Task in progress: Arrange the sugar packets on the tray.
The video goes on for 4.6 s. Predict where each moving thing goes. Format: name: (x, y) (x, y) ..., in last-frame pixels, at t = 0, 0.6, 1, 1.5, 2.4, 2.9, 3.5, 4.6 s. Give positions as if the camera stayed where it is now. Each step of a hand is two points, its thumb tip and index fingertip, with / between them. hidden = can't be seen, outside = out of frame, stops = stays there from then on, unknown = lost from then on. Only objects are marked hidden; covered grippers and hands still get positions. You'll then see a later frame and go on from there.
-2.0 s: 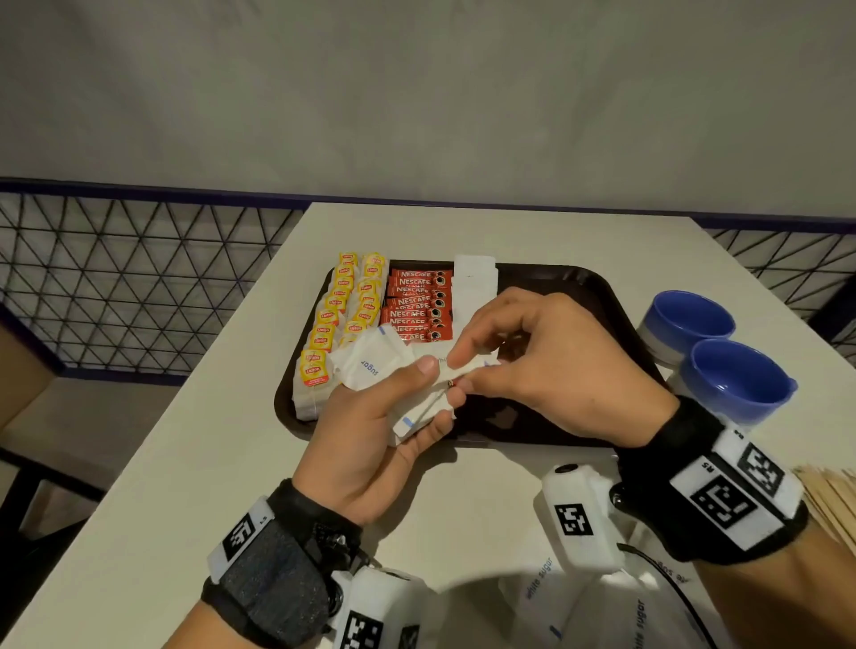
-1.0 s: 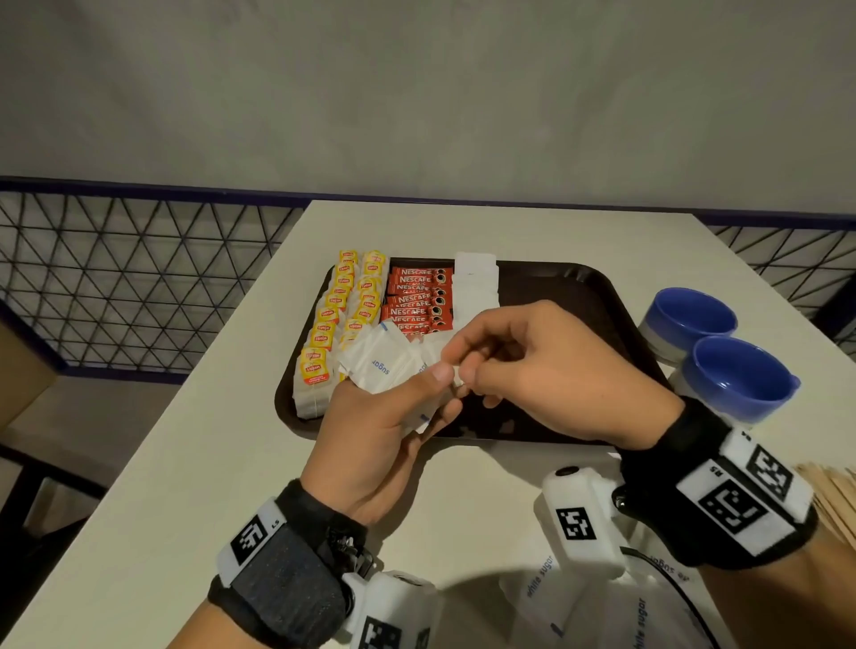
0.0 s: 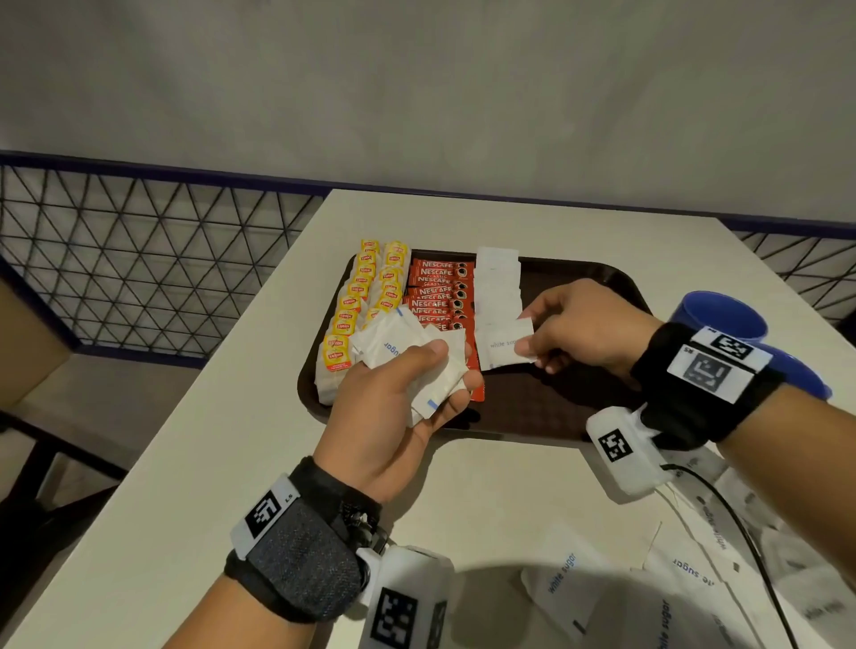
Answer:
white sugar packet: (504, 344) (512, 360) hidden hidden hidden hidden hidden hidden
white sugar packet: hidden hidden (485, 355) (485, 354) (512, 374) (515, 381) hidden hidden
white sugar packet: hidden hidden hidden hidden hidden hidden (500, 359) (521, 384)
left hand: (441, 344)/(443, 328) (440, 363)/(442, 327) (478, 377)/(475, 323) (460, 346)/(455, 326) (453, 342)/(449, 333) (444, 378)/(450, 320) (475, 374)/(463, 337) (450, 348)/(441, 331)
right hand: (522, 349)/(521, 332) (518, 333)/(535, 326) (473, 365)/(487, 339) (513, 372)/(522, 362) (517, 370)/(515, 362) (493, 330)/(497, 331) (497, 380)/(492, 345) (540, 380)/(532, 371)

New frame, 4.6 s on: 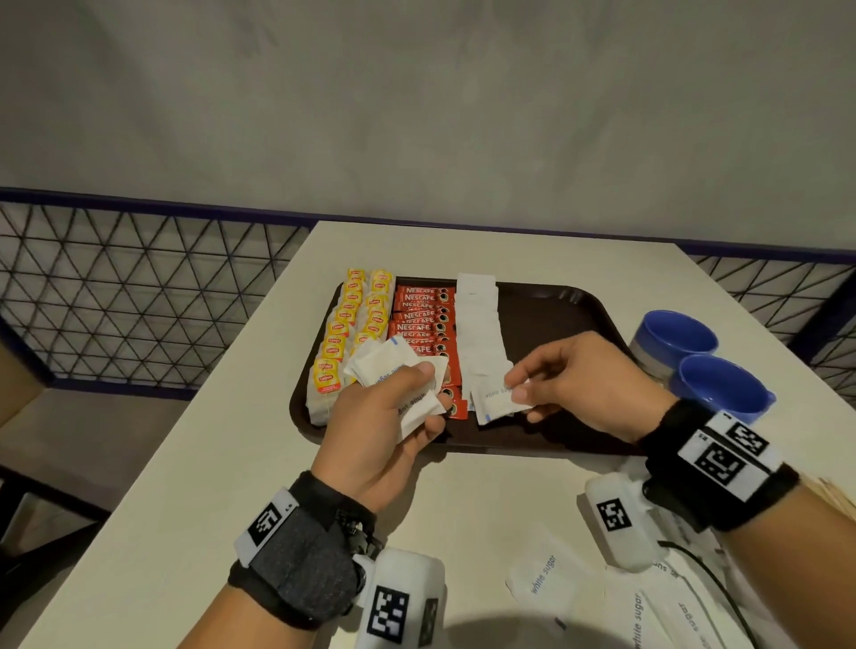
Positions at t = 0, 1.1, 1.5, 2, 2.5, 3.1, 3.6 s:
bunch of white sugar packets: (395, 373) (408, 371) (408, 372) (413, 373) (378, 361) (386, 365) (413, 377)
white sugar packet: (499, 397) (501, 420) (501, 420) (501, 420) (501, 420) hidden hidden
white sugar packet: hidden (461, 386) (538, 371) (499, 383) (507, 393) (492, 416) (496, 415)
left hand: (434, 367)/(425, 352) (456, 401)/(453, 342) (452, 374)/(448, 357) (468, 395)/(463, 364) (427, 362)/(419, 345) (432, 365)/(421, 346) (427, 397)/(440, 353)
right hand: (517, 395)/(510, 387) (461, 391)/(474, 364) (524, 375)/(530, 371) (505, 382)/(505, 353) (513, 387)/(512, 380) (495, 422)/(494, 416) (489, 361)/(487, 359)

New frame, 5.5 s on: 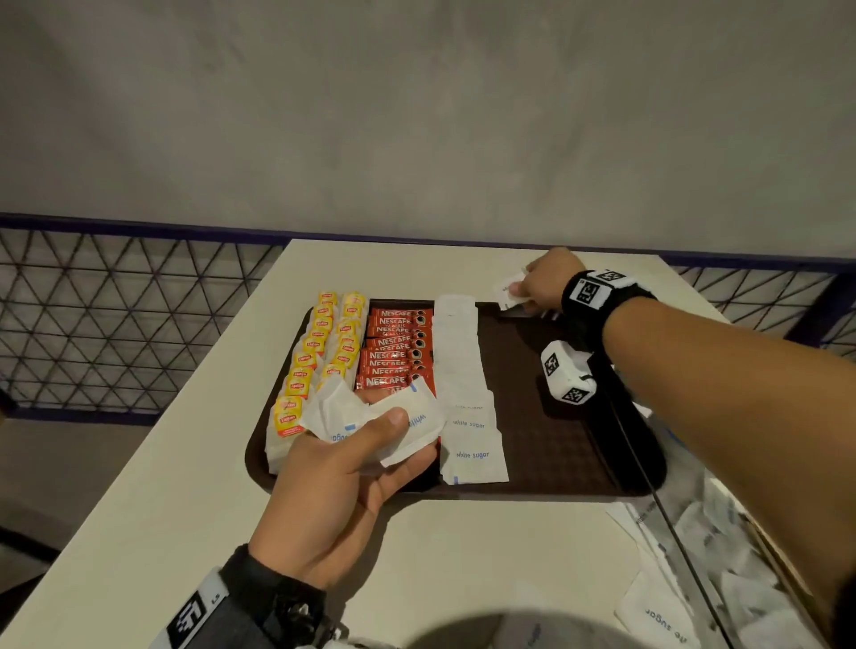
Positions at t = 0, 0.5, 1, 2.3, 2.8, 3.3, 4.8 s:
bunch of white sugar packets: hidden (378, 417) (374, 413) (343, 411) (345, 413) (347, 414) (375, 418)
white sugar packet: (512, 290) (495, 310) stops
white sugar packet: hidden hidden hidden (464, 377) (508, 310) (498, 317) (494, 320)
right hand: (514, 290)/(518, 283) (488, 315)/(509, 309) (462, 260)/(472, 266) (480, 360)/(477, 355) (515, 313)/(519, 302) (503, 323)/(516, 317) (450, 419)/(442, 405)

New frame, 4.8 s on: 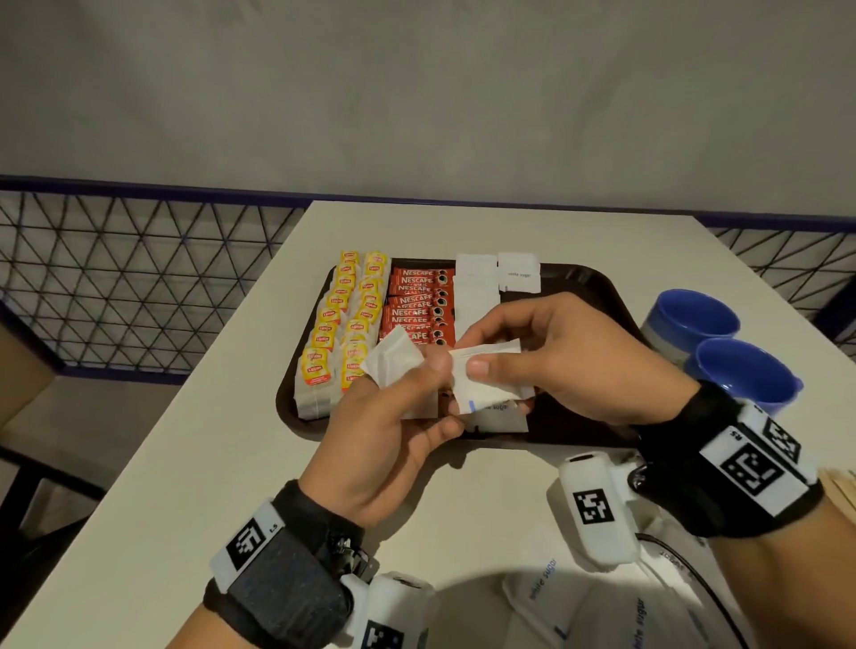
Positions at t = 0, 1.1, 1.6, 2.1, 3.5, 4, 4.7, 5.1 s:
bunch of white sugar packets: (399, 364) (376, 361) (374, 361) (393, 367) (380, 361) (382, 360) (382, 361) (406, 358)
white sugar packet: (487, 376) (527, 251) (519, 289) (517, 286) (517, 286) (517, 286) hidden hidden
white sugar packet: hidden hidden hidden hidden (466, 359) (524, 244) (525, 296) (524, 296)
left hand: (449, 363)/(457, 347) (440, 372)/(428, 350) (429, 369)/(425, 352) (403, 383)/(434, 344) (448, 391)/(430, 376) (442, 377)/(428, 370) (430, 373)/(433, 368) (421, 377)/(442, 345)
right hand: (472, 365)/(464, 352) (546, 265)/(543, 240) (533, 286)/(527, 280) (506, 243)/(506, 244) (491, 358)/(481, 347) (541, 256)/(537, 236) (534, 300)/(533, 287) (455, 295)/(451, 282)

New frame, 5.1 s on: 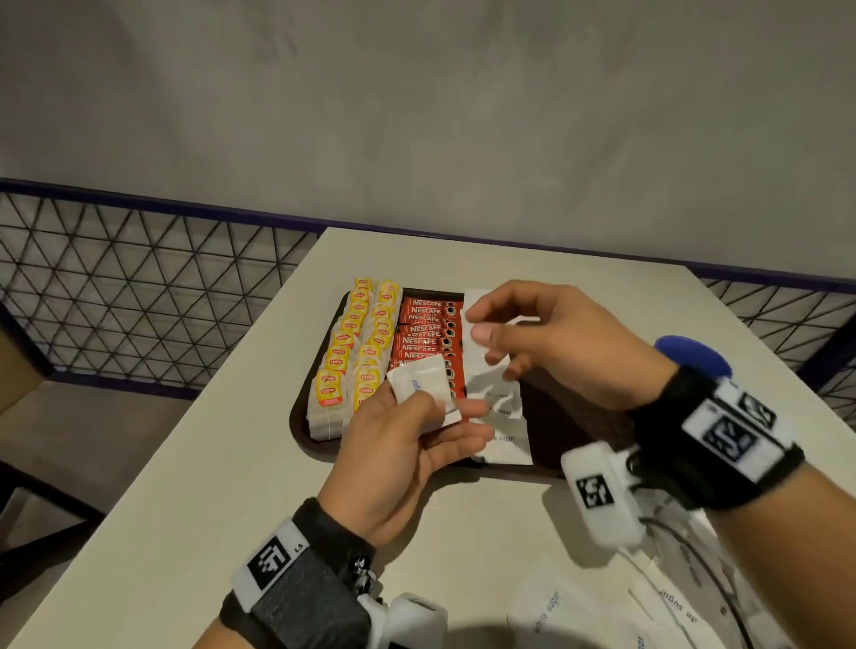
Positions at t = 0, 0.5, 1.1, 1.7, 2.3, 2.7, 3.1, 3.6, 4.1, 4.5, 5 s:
white sugar packet: hidden (490, 390) (489, 392) (530, 333) (529, 341) stops
small stack of white sugar packets: hidden hidden hidden hidden hidden hidden (552, 629) (552, 629) (580, 624) (564, 622) outside
left hand: (436, 406)/(457, 376) (457, 402)/(451, 387) (458, 408)/(456, 353) (433, 392)/(428, 367) (436, 393)/(431, 373) (434, 393)/(429, 374) (467, 398)/(464, 380) (666, 645)/(687, 630) (559, 644)/(603, 600) outside/(576, 594) outside
right hand: (474, 331)/(470, 318) (510, 395)/(536, 384) (507, 415)/(501, 371) (548, 342)/(538, 331) (547, 336)/(549, 335) (540, 310)/(547, 314) (640, 383)/(631, 378) outside outside/(751, 633) outside outside

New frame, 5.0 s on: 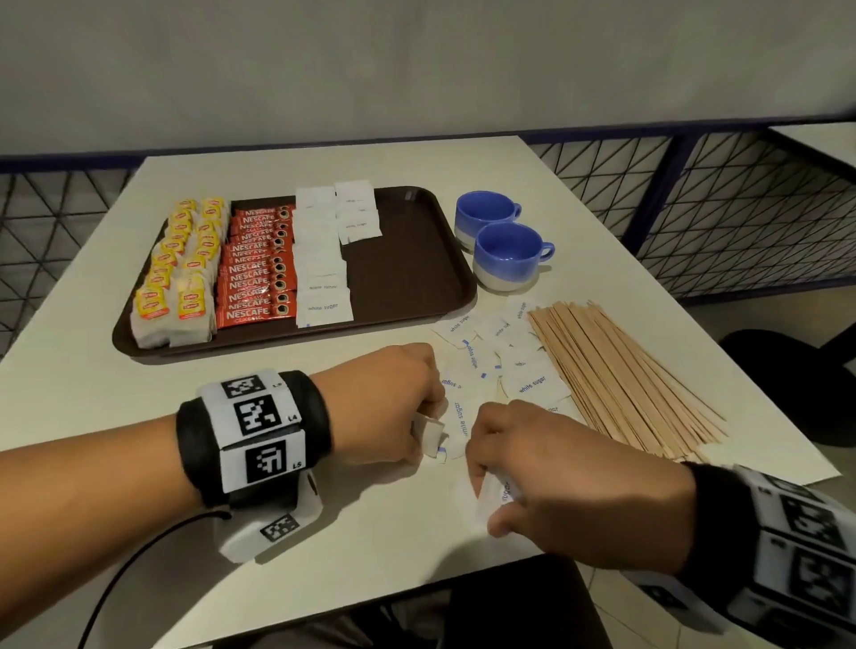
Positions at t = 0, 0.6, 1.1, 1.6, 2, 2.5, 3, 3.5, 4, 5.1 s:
small stack of white sugar packets: (427, 434) (366, 381) (424, 414) (389, 392) (443, 422) (380, 375) (428, 389) (410, 348) (473, 429) (336, 417)
handful of white sugar packets: (495, 496) (494, 484) (461, 433) (548, 358) (523, 382) (485, 392) (555, 373) (539, 380) (548, 371) (472, 421)
left hand: (415, 444)/(416, 430) (398, 407)/(395, 398) (415, 437)/(437, 385) (411, 423)/(389, 389) (442, 458)/(440, 418) (398, 400)/(387, 372) (422, 406)/(421, 377) (426, 372)/(436, 329) (461, 454)/(469, 417) (328, 454)/(341, 406)
right hand: (480, 524)/(469, 485) (475, 513)/(474, 472) (464, 457)/(461, 415) (530, 370)/(543, 354) (501, 399)/(488, 356) (471, 408)/(460, 367) (538, 391)/(535, 360) (534, 403)/(502, 380) (529, 391)/(526, 351) (454, 437)/(450, 378)

